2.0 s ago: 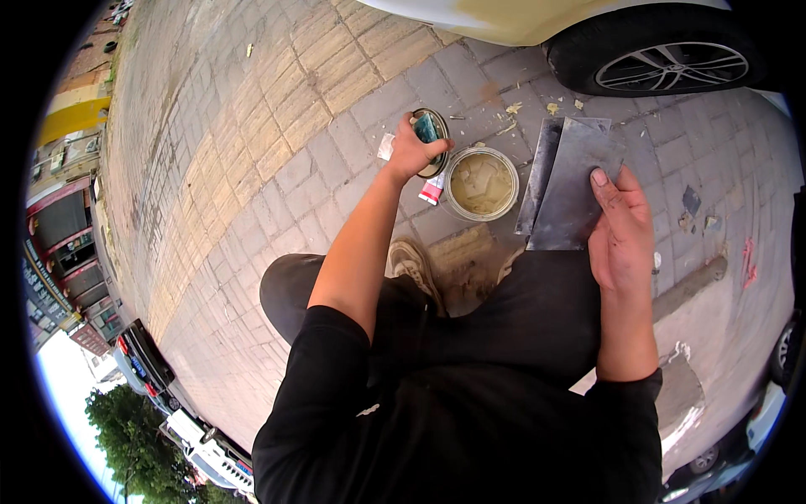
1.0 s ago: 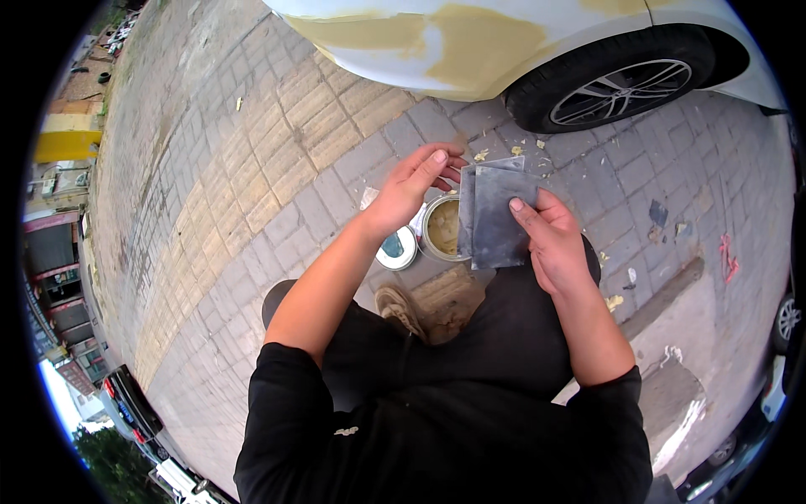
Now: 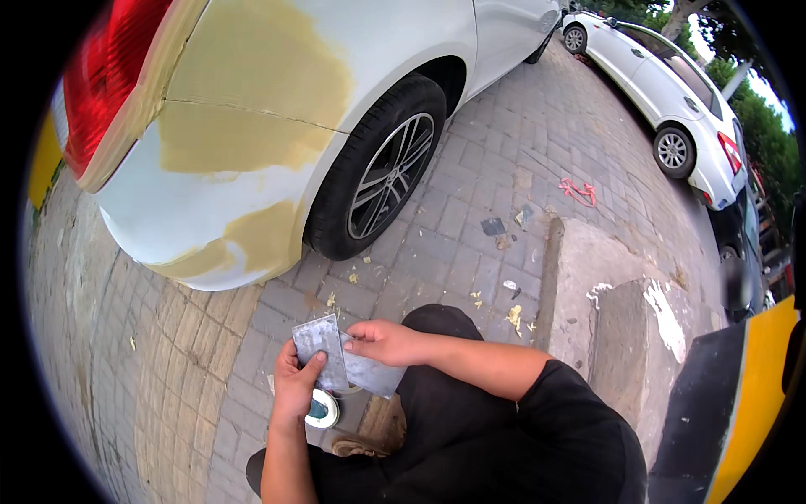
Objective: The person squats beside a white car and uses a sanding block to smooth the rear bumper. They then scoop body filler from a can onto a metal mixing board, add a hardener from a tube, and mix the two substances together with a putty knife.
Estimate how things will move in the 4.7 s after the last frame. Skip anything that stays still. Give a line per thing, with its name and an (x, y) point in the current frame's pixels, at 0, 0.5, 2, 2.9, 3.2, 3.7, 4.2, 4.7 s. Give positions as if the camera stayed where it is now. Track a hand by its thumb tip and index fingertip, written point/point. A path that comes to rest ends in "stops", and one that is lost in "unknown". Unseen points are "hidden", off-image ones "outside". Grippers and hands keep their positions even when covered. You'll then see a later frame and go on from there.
dark grey metal mixing board: (374, 367) (343, 323) (317, 353) (261, 324) (314, 340) (331, 366) (305, 366) (288, 357)
shiny metal putty scraper: (321, 352) (296, 339) (343, 322) (343, 352) (386, 320) (382, 336) (361, 295) (355, 364)
left hand: (320, 353)/(315, 336) (294, 342)/(291, 328) (290, 332)/(300, 331) (255, 316)/(269, 309) (311, 328)/(315, 330) (333, 359)/(335, 359) (307, 359)/(307, 357) (288, 353)/(289, 350)
right hand: (345, 349)/(337, 350) (362, 329)/(349, 310) (357, 317)/(333, 314) (349, 353)/(346, 347) (381, 317)/(386, 324) (375, 337)/(379, 342) (359, 307)/(361, 307) (361, 375)/(355, 361)

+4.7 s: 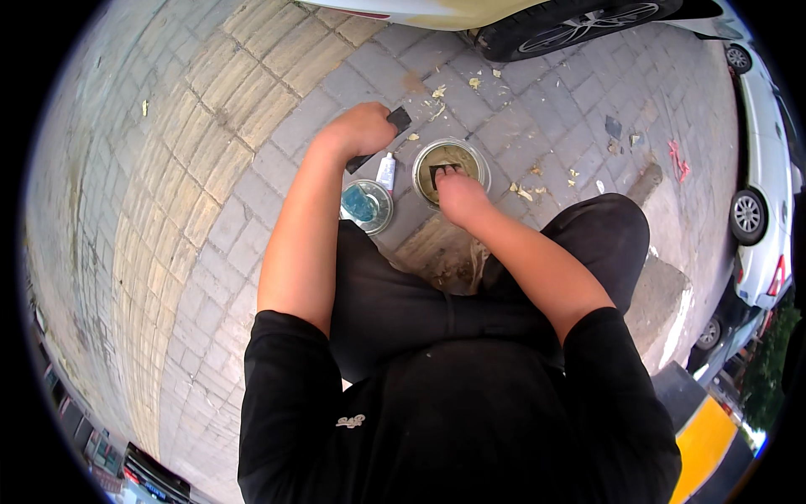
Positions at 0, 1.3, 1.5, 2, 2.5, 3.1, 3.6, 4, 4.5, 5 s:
dark grey metal mixing board: (382, 136) (404, 119) (402, 106) (407, 94) (415, 88) (404, 83) (405, 71) (455, 89) (460, 90) (488, 104)
shiny metal putty scraper: (443, 175) (467, 172) (483, 177) (453, 174) (459, 173) (484, 160) (546, 132) (542, 155) (533, 152) (535, 120)
left hand: (388, 131)/(382, 128) (414, 106)/(407, 109) (411, 87)/(408, 88) (416, 75)/(412, 82) (424, 69)/(418, 74) (411, 64)/(412, 69) (393, 54)/(407, 51) (423, 76)/(456, 51) (443, 78)/(467, 52) (465, 90)/(484, 60)
right hand: (446, 191)/(443, 172) (483, 181)/(463, 171) (502, 189)/(478, 174) (470, 178)/(453, 168) (471, 181)/(457, 170) (494, 165)/(477, 156) (566, 156)/(545, 123) (565, 191)/(559, 156) (543, 193)/(533, 146) (546, 168)/(542, 110)

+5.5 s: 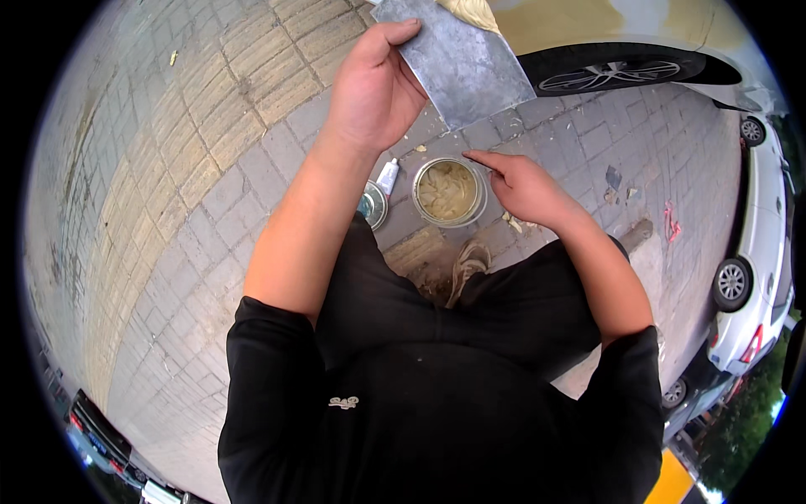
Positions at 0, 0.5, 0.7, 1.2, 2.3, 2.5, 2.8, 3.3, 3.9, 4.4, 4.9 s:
dark grey metal mixing board: (458, 53) (468, 76) (462, 75) (448, 63) (489, 110) (504, 134) (516, 149) (499, 128) (508, 94) (538, 156) (550, 165)
shiny metal putty scraper: (479, 163) (443, 183) (441, 182) (443, 189) (582, 204) (577, 218) (572, 208) (588, 151) (610, 126) (563, 134) (638, 167)
left hand: (406, 26)/(447, 13) (416, 27)/(458, 11) (408, 30)/(446, 21) (400, 25)/(434, 19) (449, 81)/(493, 72) (464, 98)/(519, 90) (481, 112)/(526, 99) (455, 101)/(492, 72) (481, 124)/(493, 99) (533, 197)/(546, 146) (497, 136)/(528, 126)
right hand: (497, 175)/(472, 152) (445, 195)/(442, 191) (438, 201)/(436, 199) (458, 197)/(444, 192) (586, 235)/(591, 203) (575, 240)/(585, 216) (565, 243)/(575, 216) (592, 180)/(593, 135) (616, 156)/(610, 123) (565, 158)/(552, 134) (589, 193)/(619, 144)

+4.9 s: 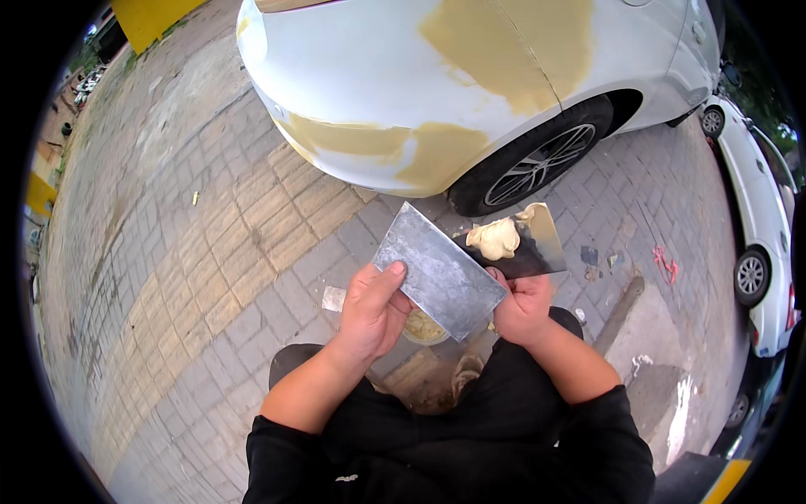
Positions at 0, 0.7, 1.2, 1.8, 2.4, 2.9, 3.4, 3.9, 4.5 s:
dark grey metal mixing board: (437, 271) (454, 284) (461, 286) (465, 286) (460, 282) (450, 267) (472, 287) (495, 315) (484, 297)
shiny metal putty scraper: (516, 243) (496, 249) (497, 227) (486, 225) (502, 228) (471, 226) (468, 229) (524, 248) (528, 275)
left hand: (392, 264)/(417, 250) (413, 276)/(441, 262) (423, 280)/(450, 265) (435, 280)/(457, 270) (423, 274)/(446, 264) (406, 262)/(433, 246) (433, 278)/(455, 266) (462, 296)/(481, 293) (449, 294)/(470, 287)
right hand: (483, 280)/(492, 235) (463, 285)/(450, 261) (466, 278)/(457, 251) (470, 279)/(455, 263) (470, 286)/(467, 258) (451, 288)/(446, 258) (442, 303)/(435, 282) (531, 240)/(500, 252) (491, 253)/(460, 255)

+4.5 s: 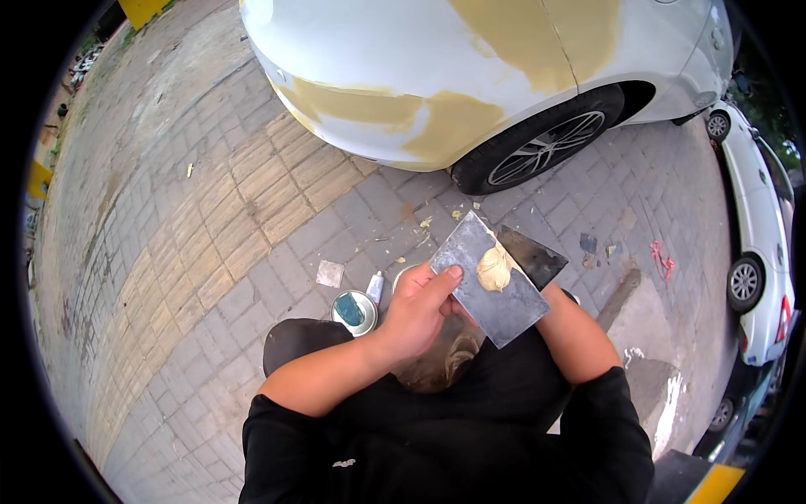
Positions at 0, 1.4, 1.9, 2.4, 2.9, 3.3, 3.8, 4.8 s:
dark grey metal mixing board: (489, 277) (485, 276) (483, 277) (465, 317) (462, 320) (453, 324) (444, 317) (394, 193)
shiny metal putty scraper: (530, 257) (501, 237) (523, 254) (533, 273) (537, 273) (529, 275) (526, 274) (449, 207)
left hand: (452, 273)/(474, 267) (446, 257)/(466, 247) (442, 252)/(465, 254) (443, 268)/(471, 269) (445, 269)/(476, 275) (439, 269)/(463, 275) (434, 268)/(464, 274) (354, 199)/(378, 183)
right hand: (494, 232)/(461, 233) (498, 223)/(455, 230) (489, 236)/(458, 243) (505, 244)/(494, 279) (533, 239)/(506, 291) (519, 246)/(500, 295) (523, 242)/(502, 296) (458, 213)/(449, 199)

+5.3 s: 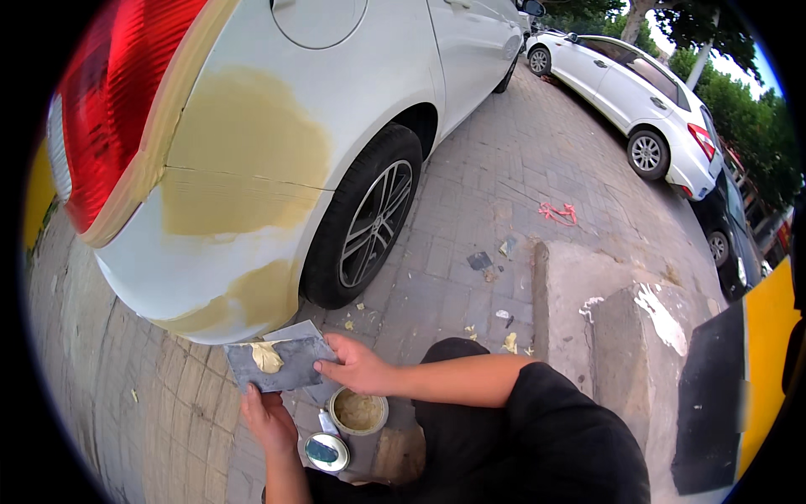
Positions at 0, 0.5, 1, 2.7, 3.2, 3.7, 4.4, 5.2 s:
round can lid with teal patch: (326, 452) (326, 452) (330, 447) (368, 416) stops
dark grey metal mixing board: (278, 364) (290, 364) (291, 377) (357, 396) (364, 406) (364, 405) (357, 398) (357, 398)
shiny metal putty scraper: (300, 335) (310, 360) (307, 366) (373, 380) (379, 390) stops
white and red hardener tube: (327, 422) (327, 422) (327, 422) (327, 423) (328, 421) (330, 420) (316, 424) (362, 444)
left hand: (244, 387)/(258, 365) (273, 406)/(275, 408) (349, 437)/(307, 449) (331, 425)/(313, 424) (337, 426)/(320, 422) (341, 427)/(324, 423) (309, 410)/(321, 422) (348, 415)/(359, 425)
right hand: (318, 364)/(307, 350) (311, 367)/(300, 351) (309, 371)/(296, 356) (375, 382)/(367, 381) (381, 393)/(378, 389) (385, 390)/(389, 377) (330, 412)/(339, 421) (354, 413)/(360, 430)

